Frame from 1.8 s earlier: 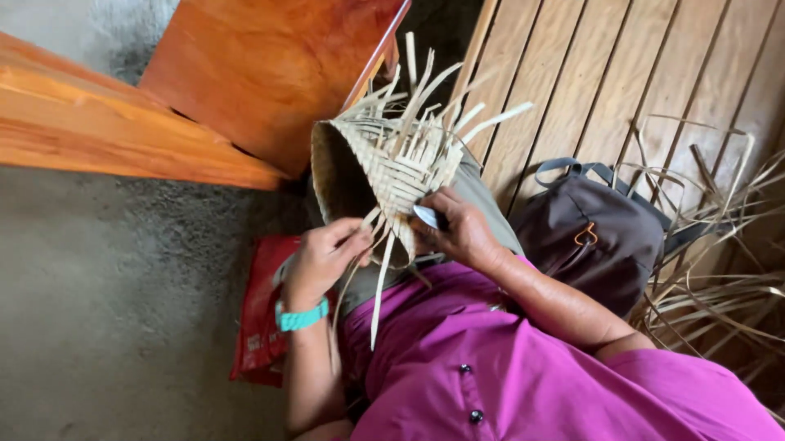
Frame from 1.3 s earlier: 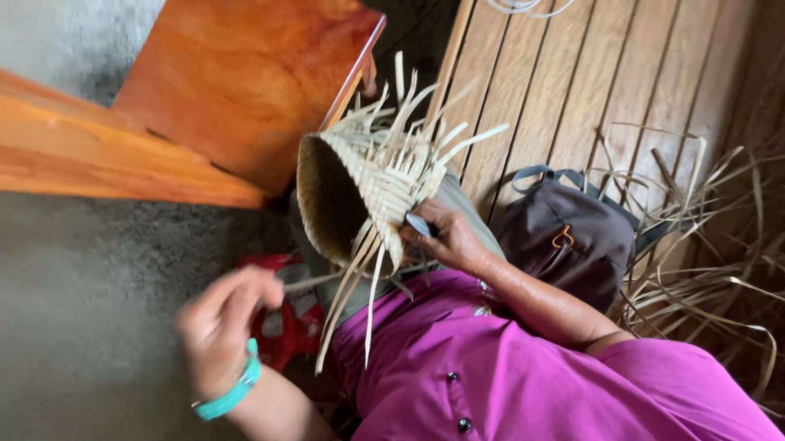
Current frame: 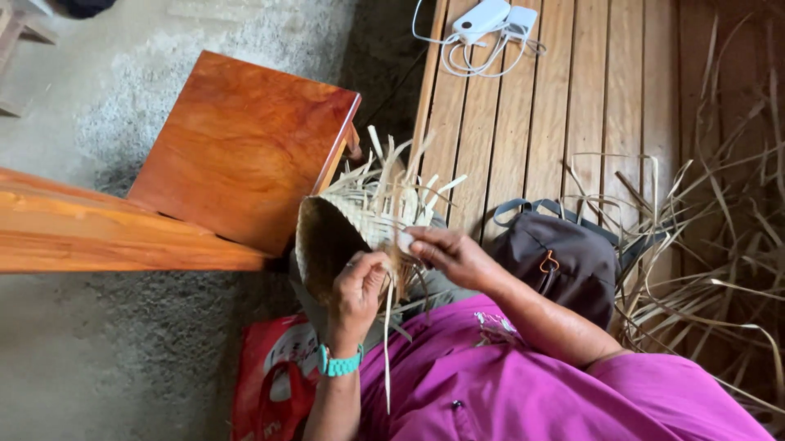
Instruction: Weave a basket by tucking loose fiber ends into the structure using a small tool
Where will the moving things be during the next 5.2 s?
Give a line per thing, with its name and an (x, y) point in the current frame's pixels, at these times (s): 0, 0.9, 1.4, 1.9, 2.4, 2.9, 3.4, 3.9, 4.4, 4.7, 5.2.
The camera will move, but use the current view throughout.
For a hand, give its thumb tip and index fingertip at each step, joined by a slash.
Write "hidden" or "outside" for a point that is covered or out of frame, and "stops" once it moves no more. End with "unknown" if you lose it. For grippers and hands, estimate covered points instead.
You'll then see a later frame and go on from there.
partly woven palm-fiber basket: (356, 239) (357, 240) (361, 237) (355, 232) (350, 244) (344, 235) (341, 233) (339, 229) (349, 234) stops
small metal blade tool: (407, 243) (381, 259) (414, 271) (431, 272) (474, 225) (414, 286) (416, 285) (453, 256) (410, 276) (407, 268) (400, 272)
left hand: (386, 264)/(393, 263) (396, 267)/(397, 271) (388, 264)/(389, 268) (397, 269)/(390, 242) (400, 302)/(397, 305) (402, 297)/(396, 291) (390, 285)/(392, 284) (371, 271)/(373, 277) (402, 294)/(392, 293) (389, 291)/(388, 285) (392, 293)/(393, 288)
right hand: (415, 248)/(402, 234) (391, 275)/(380, 252) (422, 285)/(422, 272) (439, 288)/(437, 277) (470, 229)/(464, 232) (420, 300)/(403, 280) (424, 292)/(416, 294) (458, 266)/(452, 266) (411, 294)/(402, 285) (406, 286)/(403, 277) (406, 286)/(397, 279)

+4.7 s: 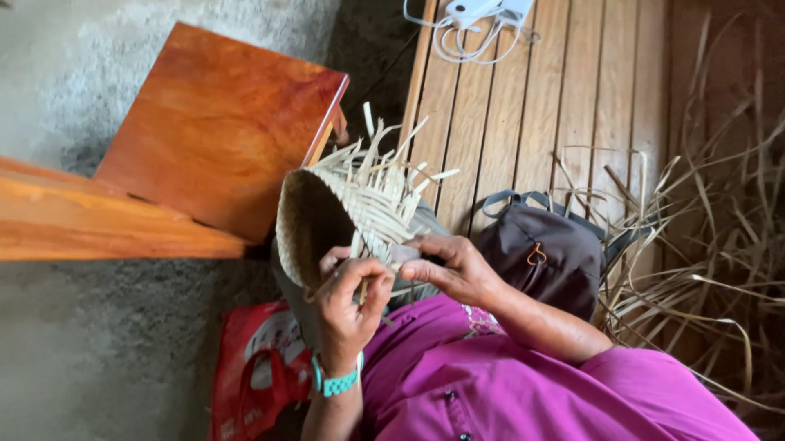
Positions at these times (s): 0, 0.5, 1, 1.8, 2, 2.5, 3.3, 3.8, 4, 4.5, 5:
partly woven palm-fiber basket: (346, 220) (346, 225) (351, 220) (345, 223) (327, 228) (318, 211) (331, 210) (336, 208) (338, 211) (335, 215) (342, 218)
small metal blade tool: (406, 255) (399, 259) (404, 299) (392, 284) (392, 288) (392, 244) (376, 270) (378, 257) stops
left hand: (389, 278)/(387, 272) (391, 280)/(392, 275) (349, 258)/(353, 260) (388, 305)/(383, 295) (373, 295)/(374, 294) outside (277, 258)/(271, 241) (344, 249)/(347, 243) (353, 252)/(353, 249) (357, 262)/(352, 254) (354, 261)/(361, 261)
right hand: (405, 273)/(401, 264) (405, 273)/(395, 266) (417, 311)/(409, 311) (388, 300)/(394, 280) (383, 317)/(387, 287) (382, 275)/(384, 246) (373, 290)/(370, 265) (384, 266)/(376, 249) stops

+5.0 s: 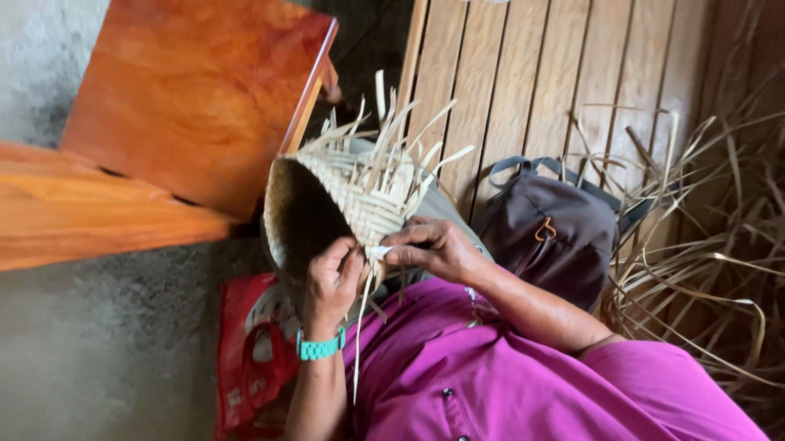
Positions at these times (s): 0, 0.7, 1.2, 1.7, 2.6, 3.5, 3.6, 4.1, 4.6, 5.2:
partly woven palm-fiber basket: (343, 206) (343, 212) (335, 209) (327, 206) (331, 201) (333, 195) (332, 195) (327, 197) stops
small metal blade tool: (380, 252) (379, 256) (373, 250) (373, 252) (369, 252) (391, 253) (389, 249) (392, 248) (468, 263) (377, 269)
left hand: (356, 255)/(364, 253) (365, 259)/(363, 256) (338, 263)/(347, 245) (359, 295)/(358, 290) (340, 259)/(337, 260) (349, 246)/(342, 250) (359, 249)/(351, 253) (352, 238)/(352, 244) (349, 239)/(347, 235) (336, 250)/(341, 255)
right hand: (387, 260)/(383, 246) (389, 264)/(390, 257) (382, 256)/(383, 249) (379, 258)/(381, 249) (376, 256)/(378, 247) (375, 279)/(373, 244) (374, 270)/(373, 246) (377, 261)/(382, 254) (443, 279)/(449, 282) (386, 266)/(386, 254)

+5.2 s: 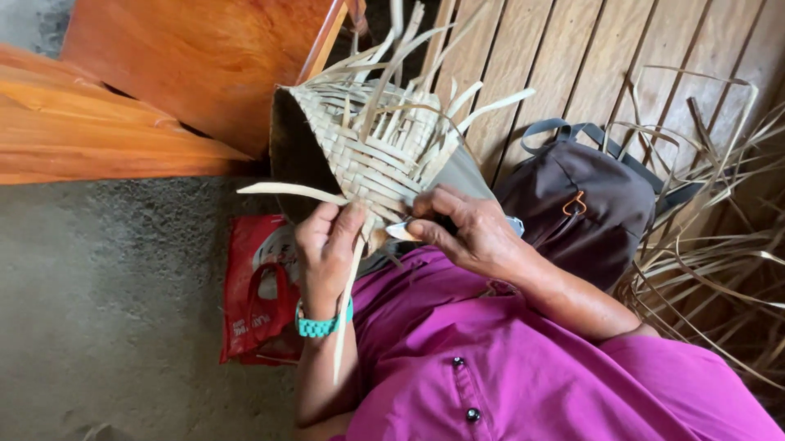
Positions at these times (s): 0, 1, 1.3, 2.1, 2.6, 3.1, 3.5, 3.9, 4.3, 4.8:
small metal blade tool: (401, 230) (395, 220) (406, 214) (408, 211) (409, 209) (409, 212) (406, 207) stops
left hand: (359, 205)/(364, 210) (370, 206)/(372, 216) (372, 203)/(371, 209) (373, 198)/(368, 194) (371, 224)/(391, 206) (376, 215)/(372, 213) (375, 202)/(375, 208) (382, 199)/(384, 199) (364, 210)/(356, 215) (365, 214)/(358, 215)
right hand: (412, 229)/(412, 216) (399, 215)/(402, 213) (396, 225)/(405, 215) (398, 225)/(409, 213) (403, 226)/(413, 213) (400, 230)/(409, 215) (396, 226)/(405, 212) stops

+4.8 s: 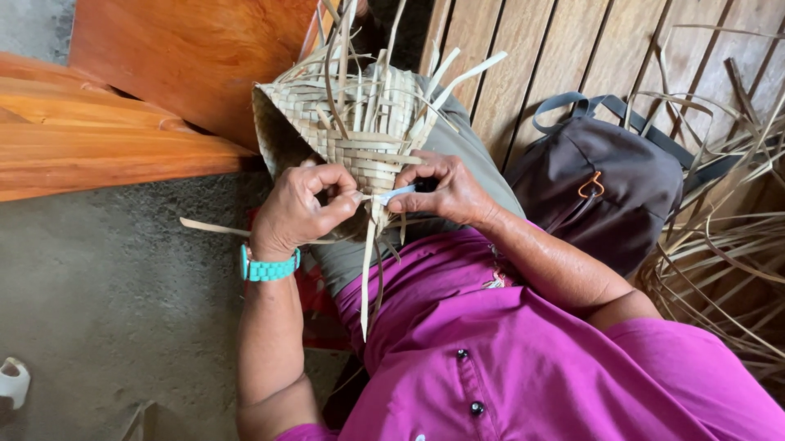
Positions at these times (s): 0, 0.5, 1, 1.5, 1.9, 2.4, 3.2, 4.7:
left hand: (356, 203)/(349, 204) (360, 205)/(350, 206) (359, 196)/(355, 198) (363, 192)/(358, 191) (363, 194)/(359, 191) (358, 195)/(356, 192) (362, 189)/(355, 194) (369, 183)/(362, 181)

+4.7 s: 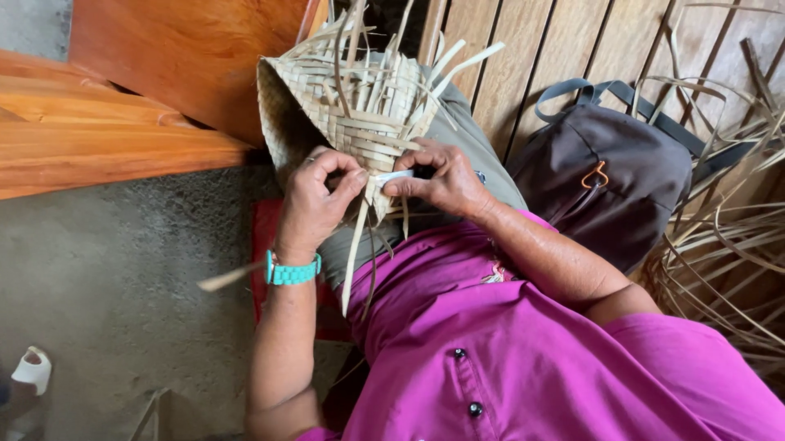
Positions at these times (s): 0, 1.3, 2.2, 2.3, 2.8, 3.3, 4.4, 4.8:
left hand: (366, 177)/(360, 174) (378, 187)/(346, 175) (362, 214)/(365, 207) (365, 229)/(368, 223) (370, 187)/(370, 189) (368, 189)/(362, 192) stops

